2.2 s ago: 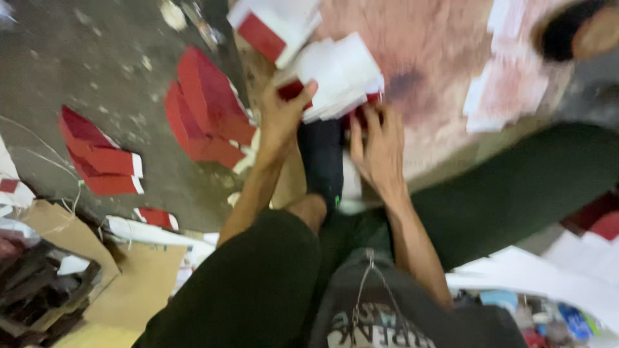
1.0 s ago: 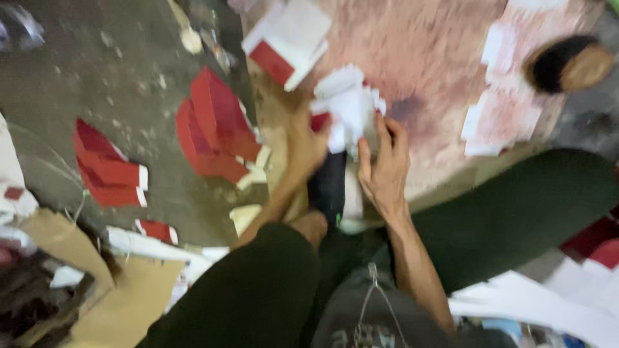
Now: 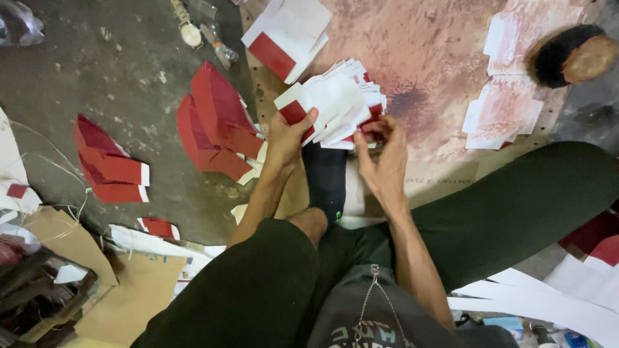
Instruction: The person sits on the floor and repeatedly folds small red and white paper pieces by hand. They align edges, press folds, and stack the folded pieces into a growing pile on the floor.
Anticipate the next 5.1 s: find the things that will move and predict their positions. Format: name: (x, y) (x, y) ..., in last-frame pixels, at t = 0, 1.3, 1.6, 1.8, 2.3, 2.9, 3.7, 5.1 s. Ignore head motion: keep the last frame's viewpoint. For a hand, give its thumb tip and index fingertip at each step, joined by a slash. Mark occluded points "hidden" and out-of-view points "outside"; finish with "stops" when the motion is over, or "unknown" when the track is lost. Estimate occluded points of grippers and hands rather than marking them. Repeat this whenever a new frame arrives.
bunch of white and red paper cutouts: (324, 104) (351, 125) (354, 117) (337, 100) (351, 114) (323, 101) (357, 120) (361, 116)
left hand: (313, 111)/(307, 101) (345, 121)/(327, 97) (337, 103)/(323, 88) (340, 107)/(327, 95) (332, 118)/(320, 115) (332, 113)/(331, 104) (346, 114)/(328, 113) (374, 124)/(361, 79)
right hand: (355, 136)/(376, 116) (367, 139)/(374, 118) (369, 137)/(375, 115) (367, 145)/(373, 131) (376, 141)/(384, 125) (359, 144)/(367, 124) (372, 135)/(375, 126) (368, 158)/(369, 128)

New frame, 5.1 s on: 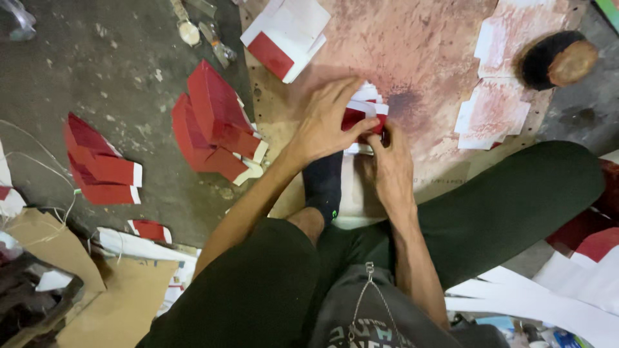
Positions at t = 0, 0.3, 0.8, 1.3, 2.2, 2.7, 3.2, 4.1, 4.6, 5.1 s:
bunch of white paper sheets with red panel: (285, 37) (285, 37) (285, 37) (264, 39) (341, 112) (353, 116) (333, 100) (331, 106) (336, 122) (337, 139)
left hand: (371, 126)/(359, 81) (351, 118)/(351, 92) (361, 144)/(359, 106) (298, 97)/(279, 67) (326, 126)/(328, 98) (328, 132)/(327, 104) (311, 116)/(315, 94) (316, 120)/(318, 103) (314, 123)/(313, 107) (322, 134)/(321, 116)
right hand: (364, 160)/(366, 130) (366, 145)/(369, 127) (383, 107)/(395, 84) (309, 50)/(334, 27) (366, 113)/(370, 109) (359, 123)/(374, 114) (402, 216)/(405, 206) (359, 142)/(361, 124) (360, 137)/(360, 128) (359, 146)/(367, 131)

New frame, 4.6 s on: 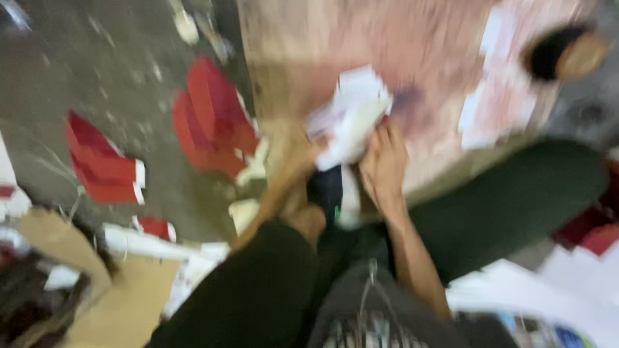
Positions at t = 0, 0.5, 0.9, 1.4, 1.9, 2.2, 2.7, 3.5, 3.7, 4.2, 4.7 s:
bunch of white paper sheets with red panel: (348, 128) (349, 144) (348, 132) (341, 142) (338, 139) (343, 136) (345, 136) (332, 113) (341, 122) (329, 108) (329, 113)
left hand: (323, 125)/(322, 109) (331, 137)/(331, 118) (330, 148)/(329, 130) (332, 139)/(331, 118) (329, 154)/(331, 132) (327, 135)/(324, 116) (333, 136)/(323, 117) (339, 153)/(331, 134) (341, 151)/(330, 127) (329, 120)/(322, 105) (327, 124)/(322, 111)
right hand: (370, 141)/(370, 132) (368, 150)/(378, 134) (365, 161)/(371, 147) (362, 154)/(368, 141) (357, 149)/(367, 131) (359, 144)/(370, 126) (359, 150)/(373, 130) (356, 163)/(367, 145) (355, 154)/(366, 135) (355, 151)/(364, 133) (358, 159)/(366, 142)

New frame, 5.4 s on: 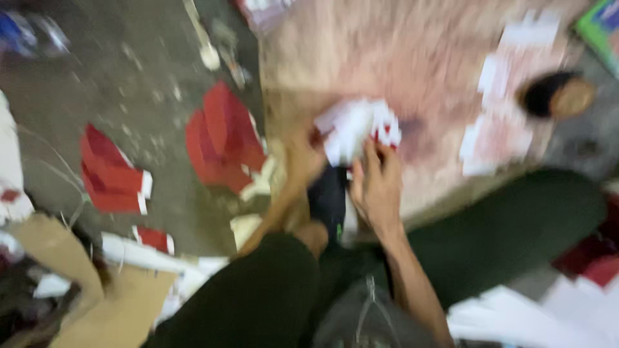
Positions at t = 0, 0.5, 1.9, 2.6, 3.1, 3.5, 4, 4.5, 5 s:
bunch of white paper sheets with red panel: (344, 131) (348, 138) (328, 112) (322, 123) (353, 144) (328, 122) (346, 132) (354, 131) hidden
left hand: (336, 132)/(330, 116) (322, 123)/(316, 115) (326, 134)/(323, 125) (334, 139)/(329, 129) (334, 145)/(331, 135) (328, 128)/(317, 117) (338, 135)/(329, 125) (349, 136)/(345, 114) (351, 166)/(358, 132)
right hand: (358, 162)/(367, 145) (358, 160)/(368, 142) (360, 166)/(372, 157) (358, 164)/(369, 146) (363, 161)/(369, 144) (369, 160)/(371, 141) (366, 162)/(373, 146) (373, 161)/(370, 142) (367, 109)/(358, 108)

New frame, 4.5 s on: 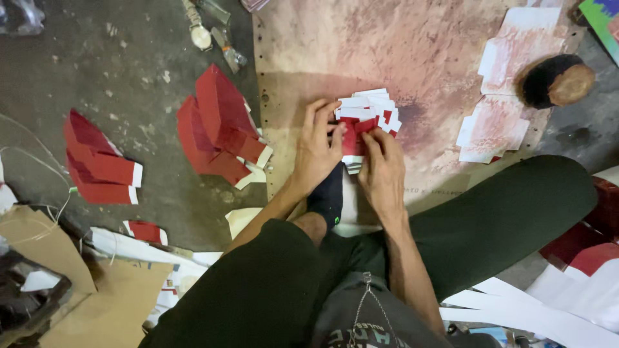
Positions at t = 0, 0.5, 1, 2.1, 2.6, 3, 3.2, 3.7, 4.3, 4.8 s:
stack of small red and white folded papers: (366, 128) (366, 128) (366, 128) (357, 138) (350, 143) (378, 140) (372, 140) (384, 136) (358, 151) (349, 126)
left hand: (345, 126)/(341, 103) (347, 157)/(353, 122) (355, 156)/(344, 110) (345, 134)/(347, 123) (360, 138)/(363, 119) (372, 141)/(368, 71) (376, 167)/(375, 99) (365, 161)/(379, 101) (360, 152)/(356, 121) (347, 150)/(348, 109)
right hand: (369, 151)/(366, 131) (364, 98)/(355, 96) (389, 133)/(417, 117) (360, 142)/(395, 103) (386, 125)/(390, 111) (421, 136)/(411, 106) (431, 146)/(421, 99) (350, 190)/(382, 131) (381, 131)/(382, 113) (348, 158)/(372, 119)

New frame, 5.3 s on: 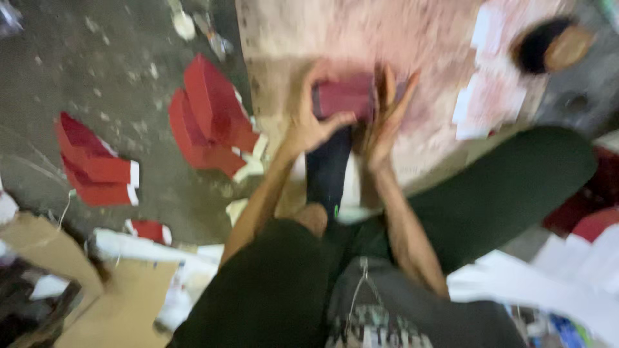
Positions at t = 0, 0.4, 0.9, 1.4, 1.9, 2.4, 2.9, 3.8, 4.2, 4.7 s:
stack of small red and white folded papers: (344, 100) (346, 103) (346, 101) (351, 101) (341, 114) (338, 110) (348, 99) (343, 129) (340, 123) (366, 70)
left hand: (360, 136)/(331, 82) (336, 108)/(340, 95) (335, 112)/(329, 96) (337, 100)/(337, 90) (340, 116)/(339, 97) (338, 120)/(339, 98) (339, 109)/(337, 89) (344, 118)/(350, 101) (345, 116)/(352, 102) (333, 94)/(344, 64)
right hand: (376, 128)/(394, 77) (347, 137)/(364, 96) (350, 136)/(385, 104) (347, 126)/(384, 87) (355, 116)/(362, 88) (359, 122)/(364, 87) (362, 108)/(395, 72) (358, 112)/(365, 91) (365, 110)/(364, 87) (397, 79)/(433, 47)

